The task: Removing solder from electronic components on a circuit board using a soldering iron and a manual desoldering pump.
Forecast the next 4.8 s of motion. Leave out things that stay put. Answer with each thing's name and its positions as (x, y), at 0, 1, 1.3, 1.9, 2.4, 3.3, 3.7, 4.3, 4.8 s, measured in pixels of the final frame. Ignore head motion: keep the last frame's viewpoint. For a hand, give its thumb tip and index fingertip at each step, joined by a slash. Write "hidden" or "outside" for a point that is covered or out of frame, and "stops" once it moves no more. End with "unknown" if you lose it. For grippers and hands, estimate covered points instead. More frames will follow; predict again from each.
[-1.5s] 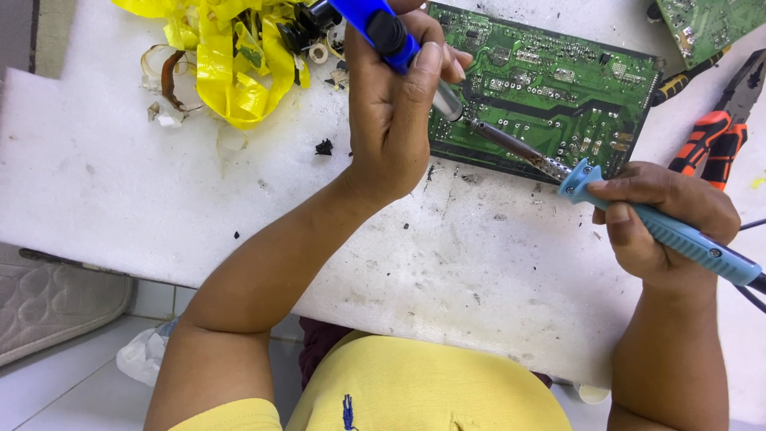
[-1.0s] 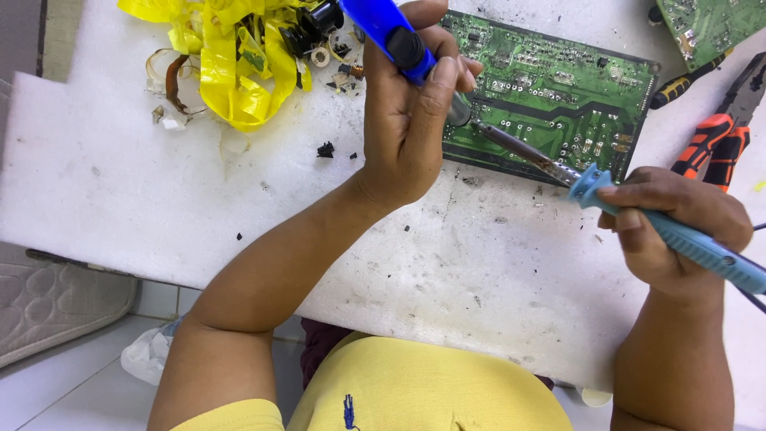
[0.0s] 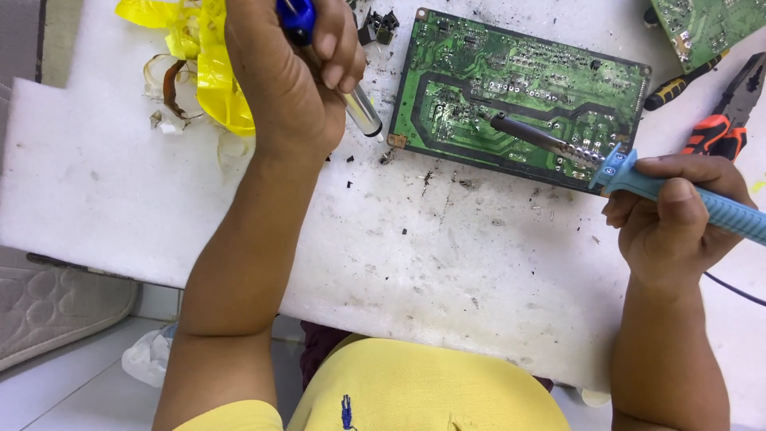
light blue soldering iron: (640, 182) (623, 190) (621, 190) (621, 190) (619, 170) (596, 122) (604, 173) (647, 143) (725, 138)
blue and silver desoldering pump: (321, 57) (396, 70) (398, 71) (401, 69) (398, 63) (395, 53) (397, 54) (429, 81) (362, 48)
left hand: outside/(310, 43) (429, 77)/(438, 66) (434, 79)/(440, 67) (434, 79)/(440, 63) (434, 80)/(434, 39) (419, 58)/(420, 12) (421, 57)/(421, 14) (465, 93)/(470, 56) (396, 59)/(417, 46)
right hand: (677, 182)/(654, 171) (656, 183)/(630, 175) (652, 184)/(628, 176) (652, 181)/(631, 176) (651, 144)/(625, 159) (589, 79)/(579, 102) (609, 149)/(602, 152) (701, 118)/(647, 131) outside/(720, 121)

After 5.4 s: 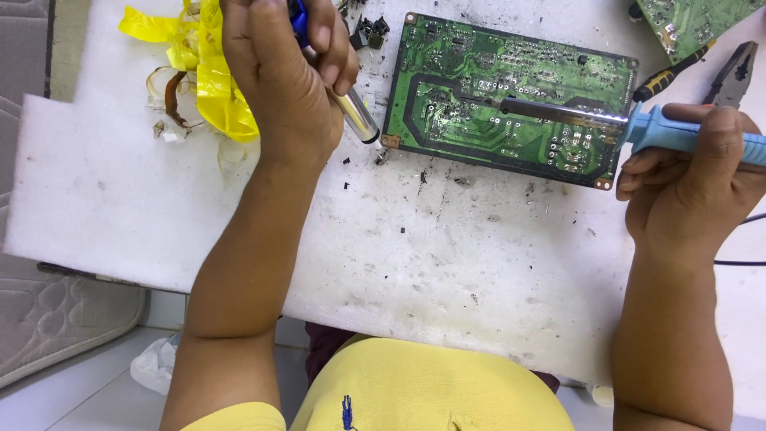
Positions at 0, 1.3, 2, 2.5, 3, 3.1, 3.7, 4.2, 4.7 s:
light blue soldering iron: (670, 133) (699, 98) (683, 105) (684, 102) stops
blue and silver desoldering pump: (318, 62) (415, 9) (426, 15) (428, 16) (430, 19) (433, 19) (436, 22) (436, 24) (439, 12)
left hand: outside/(300, 23) (447, 15)/outside (460, 24)/outside (463, 26)/outside (465, 29)/outside (467, 29)/outside (469, 30)/outside (469, 32)/outside (470, 21)/outside
right hand: (722, 113)/(669, 120) (741, 80)/(708, 93) (724, 82)/(699, 96) (726, 80)/(699, 95) (709, 90)/(692, 94) (707, 89)/(689, 92) (701, 81)/(685, 87) (697, 84)/(684, 88) (694, 80)/(686, 90)

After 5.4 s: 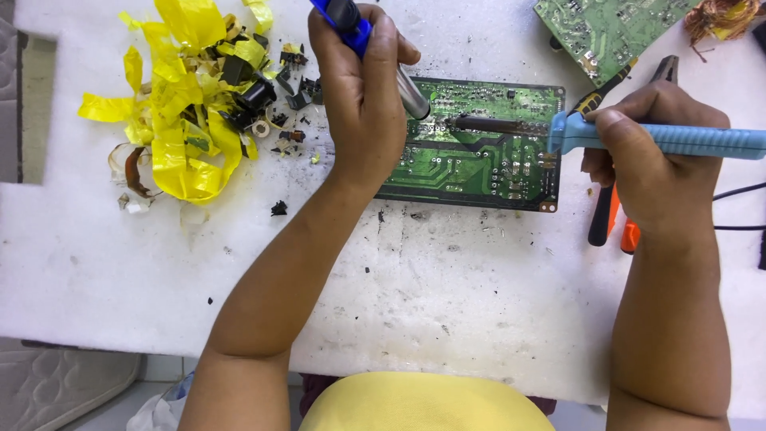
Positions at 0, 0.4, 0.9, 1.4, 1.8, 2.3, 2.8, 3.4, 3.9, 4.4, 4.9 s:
light blue soldering iron: (598, 135) (591, 146) (595, 137) (602, 127) (599, 127) (596, 126) (588, 106) (585, 151) (585, 161) (600, 132) (610, 123)
blue and silver desoldering pump: (369, 48) (372, 54) (378, 57) (386, 56) (388, 55) (393, 56) (395, 50) (406, 52) (412, 55) (404, 49) (401, 49)
left hand: (383, 33)/(377, 11) (383, 37)/(385, 22) (395, 44)/(397, 31) (409, 53)/(408, 42) (411, 55)/(410, 40) (420, 59)/(415, 39) (418, 49)/(406, 10) (431, 49)/(416, 9) (439, 53)/(418, 11) (430, 49)/(409, 4) (428, 46)/(410, 3)
right hand: (602, 113)/(603, 135) (594, 125)/(599, 135) (604, 117)/(610, 132) (626, 102)/(624, 125) (624, 100)/(621, 123) (613, 96)/(618, 121) (595, 72)/(610, 98) (589, 128)/(606, 148) (591, 140)/(603, 162) (609, 108)/(609, 121) (633, 100)/(624, 109)

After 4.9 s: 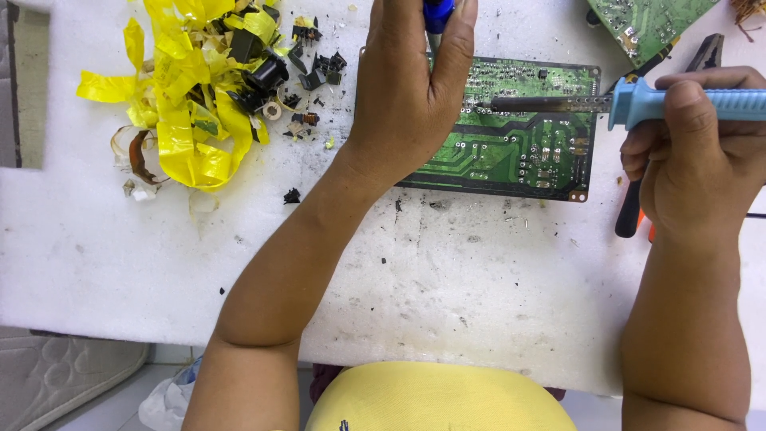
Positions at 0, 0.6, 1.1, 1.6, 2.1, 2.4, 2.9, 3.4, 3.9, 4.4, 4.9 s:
light blue soldering iron: (656, 104) (648, 101) (646, 118) (644, 120) (635, 145) (631, 148) (620, 164) (621, 161) (615, 170) (608, 176) (608, 177)
right hand: (687, 78)/(673, 89) (676, 76)/(666, 88) (646, 89)/(656, 107) (635, 100)/(644, 108) (621, 134)/(629, 125) (620, 134)/(624, 132) (602, 153)/(620, 147) (603, 151)/(621, 145) (587, 177)/(611, 155) (578, 196)/(604, 168) (581, 197)/(603, 169)

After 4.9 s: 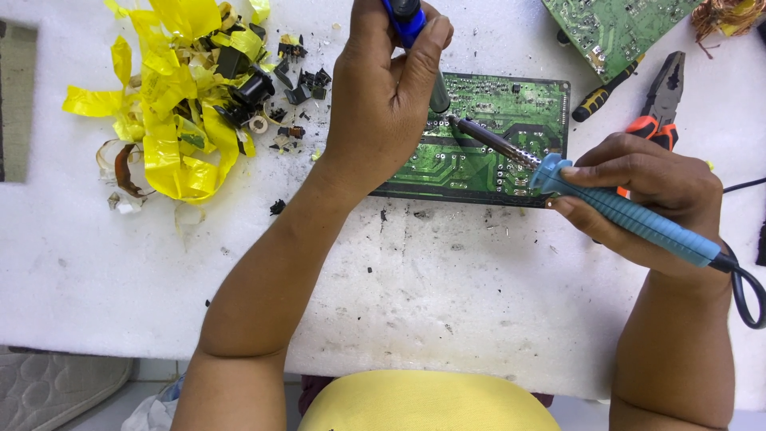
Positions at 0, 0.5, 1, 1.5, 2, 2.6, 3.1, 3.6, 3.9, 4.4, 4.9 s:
light blue soldering iron: (577, 188) (575, 189) (581, 184) (605, 162) (602, 159) (603, 158) (598, 158) (594, 136) (597, 131) (607, 130) (614, 118)
left hand: (439, 32)/(424, 1) (440, 34)/(426, 0) (441, 35)/(427, 6) (446, 42)/outside (454, 49)/outside stops
right hand: (553, 206)/(572, 180) (553, 209)/(569, 182) (557, 200)/(575, 173) (602, 143)/(619, 149) (597, 138)/(614, 149) (600, 138)/(616, 149) (588, 139)/(618, 150) (582, 110)/(612, 127) (590, 102)/(617, 122) (603, 102)/(628, 122) (620, 83)/(643, 109)

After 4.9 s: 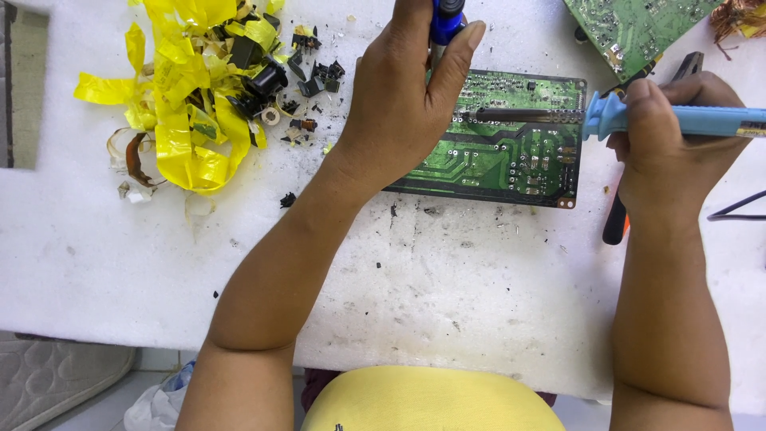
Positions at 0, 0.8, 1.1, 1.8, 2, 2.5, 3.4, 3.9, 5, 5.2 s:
light blue soldering iron: (632, 117) (623, 133) (622, 136) (625, 131) (638, 111) (638, 107) (634, 101) (632, 104) (631, 96) (631, 96)
right hand: (639, 82)/(661, 108) (632, 98)/(648, 123) (629, 102)/(647, 128) (638, 95)/(652, 123) (653, 75)/(667, 101) (656, 70)/(664, 104) (634, 72)/(649, 98) (632, 83)/(647, 100) (622, 79)/(636, 98) (625, 76)/(641, 97)

